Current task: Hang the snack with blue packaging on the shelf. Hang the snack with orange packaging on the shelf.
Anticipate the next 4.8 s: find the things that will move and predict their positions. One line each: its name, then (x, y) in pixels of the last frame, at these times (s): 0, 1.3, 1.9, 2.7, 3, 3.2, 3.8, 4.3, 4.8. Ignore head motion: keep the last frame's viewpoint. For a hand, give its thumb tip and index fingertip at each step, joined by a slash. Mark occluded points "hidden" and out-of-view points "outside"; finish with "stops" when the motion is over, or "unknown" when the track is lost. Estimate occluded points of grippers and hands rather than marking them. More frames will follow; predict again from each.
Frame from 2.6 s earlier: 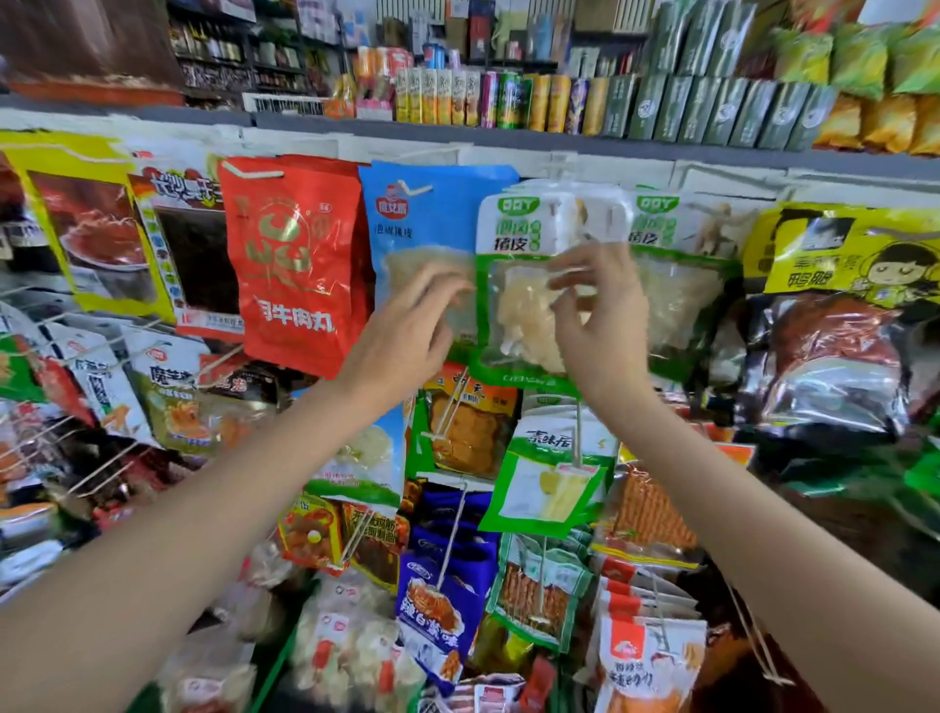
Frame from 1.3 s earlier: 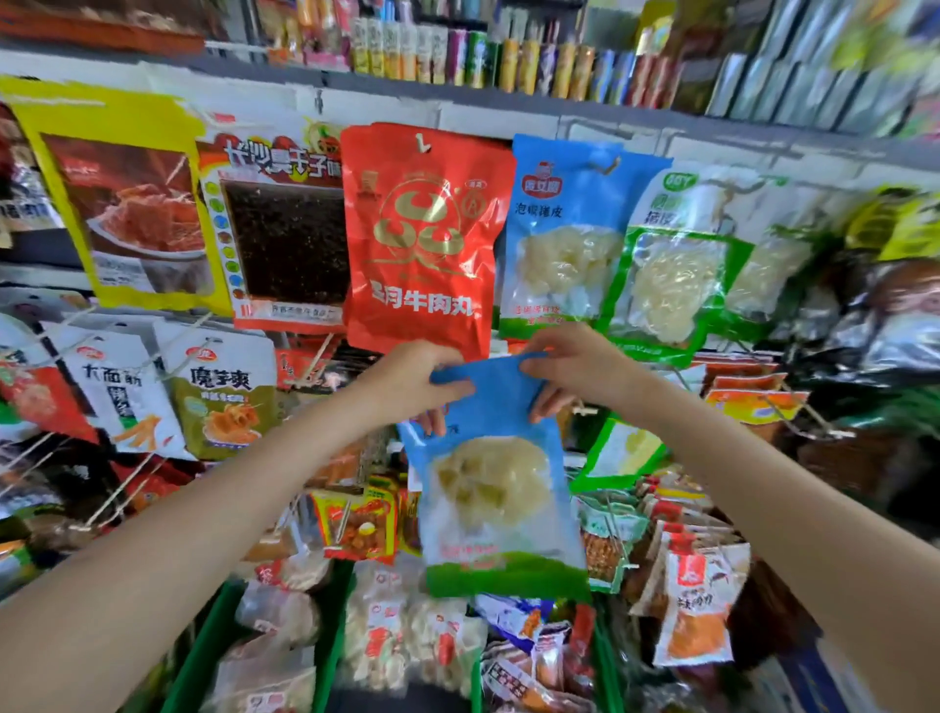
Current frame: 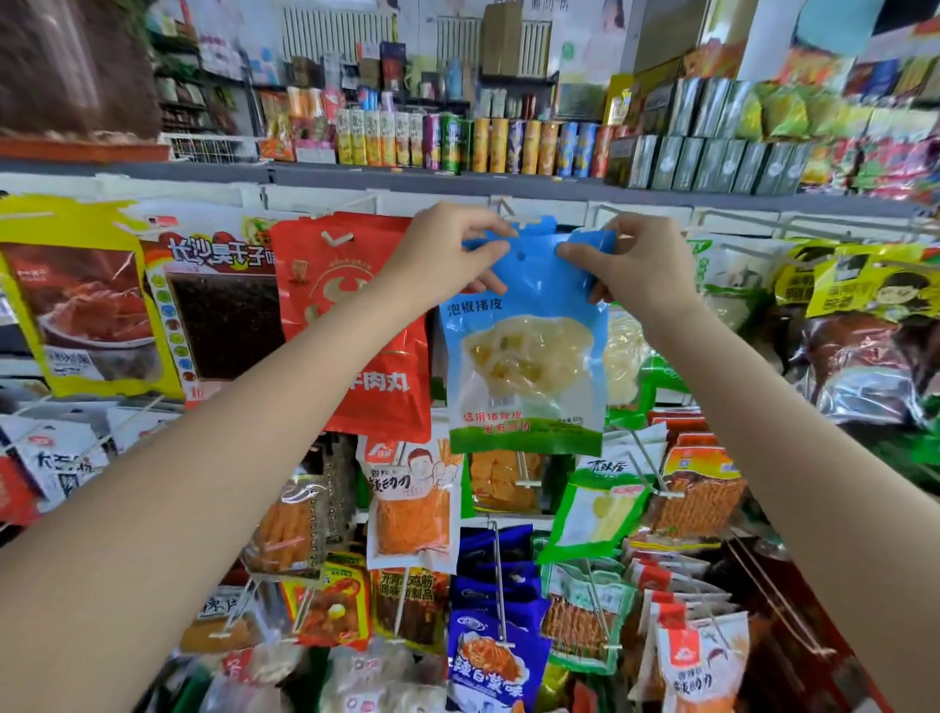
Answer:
light blue snack bag: (526, 343) (502, 342) stops
orange and white snack packet: (411, 500) (389, 536) (526, 671) (733, 704) (745, 708) (749, 706) (718, 701) (752, 691) (720, 666)
left hand: (504, 240)/(515, 232) (351, 528)/(370, 511) (503, 587)/(493, 587) (709, 647)/(705, 654) (711, 642)/(701, 640) (713, 638)/(705, 639) (683, 637)/(688, 598) (685, 661)/(693, 631) (466, 577)/(478, 546)
right hand: (556, 240)/(597, 257) (424, 485)/(425, 483) (553, 611)/(554, 597) (733, 656)/(733, 658) (729, 636)/(724, 637) (729, 634)/(724, 638) (724, 635)/(714, 622) (765, 627)/(740, 615) (509, 550)/(494, 534)

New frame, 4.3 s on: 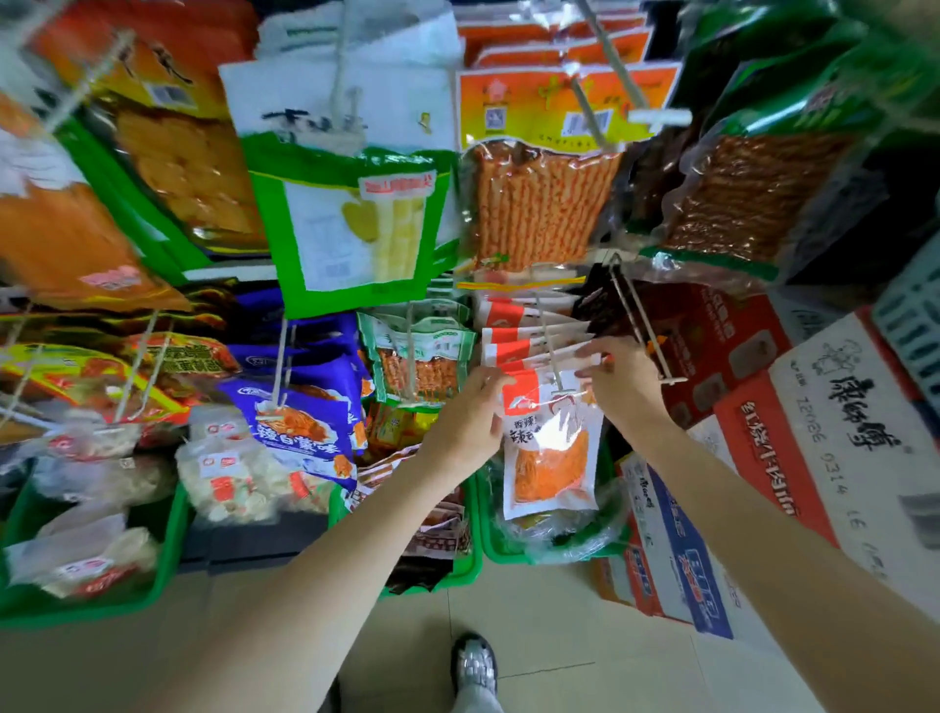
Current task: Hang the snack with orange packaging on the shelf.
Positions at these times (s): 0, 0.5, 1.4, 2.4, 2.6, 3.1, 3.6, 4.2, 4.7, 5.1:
orange and white snack packet: (62, 228) (62, 228) (10, 250) outside outside outside outside outside outside outside
left hand: (494, 412)/(513, 379) (57, 357)/(93, 305) outside outside outside outside outside outside outside outside
right hand: (603, 365)/(577, 354) (141, 306)/(135, 282) outside outside outside outside outside outside outside outside

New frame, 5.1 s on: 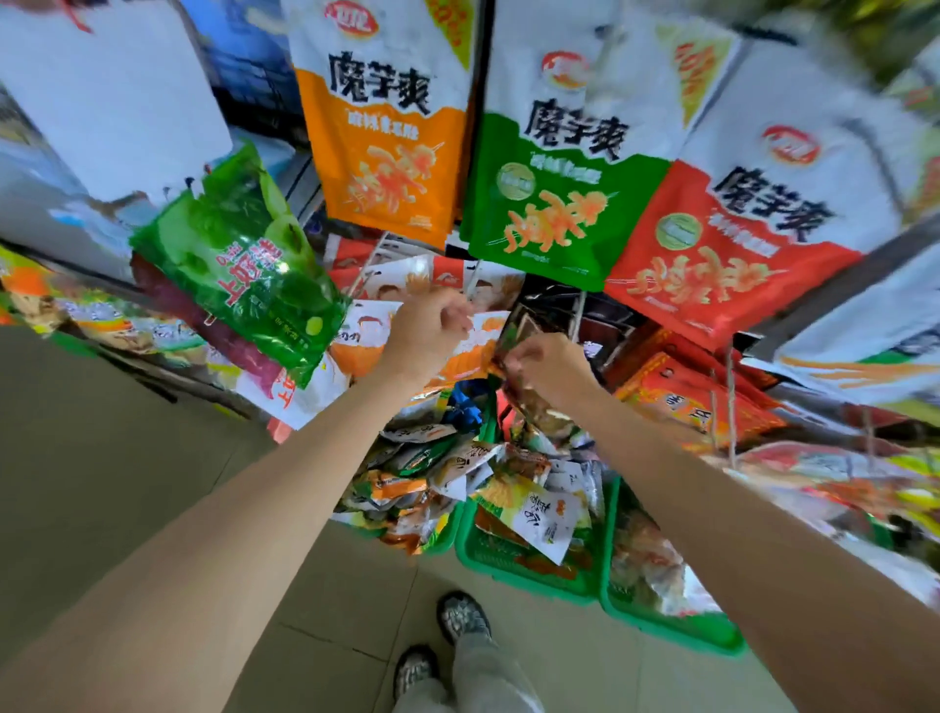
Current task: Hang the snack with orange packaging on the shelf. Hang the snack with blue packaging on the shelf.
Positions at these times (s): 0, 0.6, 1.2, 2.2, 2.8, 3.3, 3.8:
left hand: (451, 316)/(471, 313) (926, 516)/outside outside outside outside outside outside
right hand: (527, 354)/(507, 364) outside outside outside outside outside outside

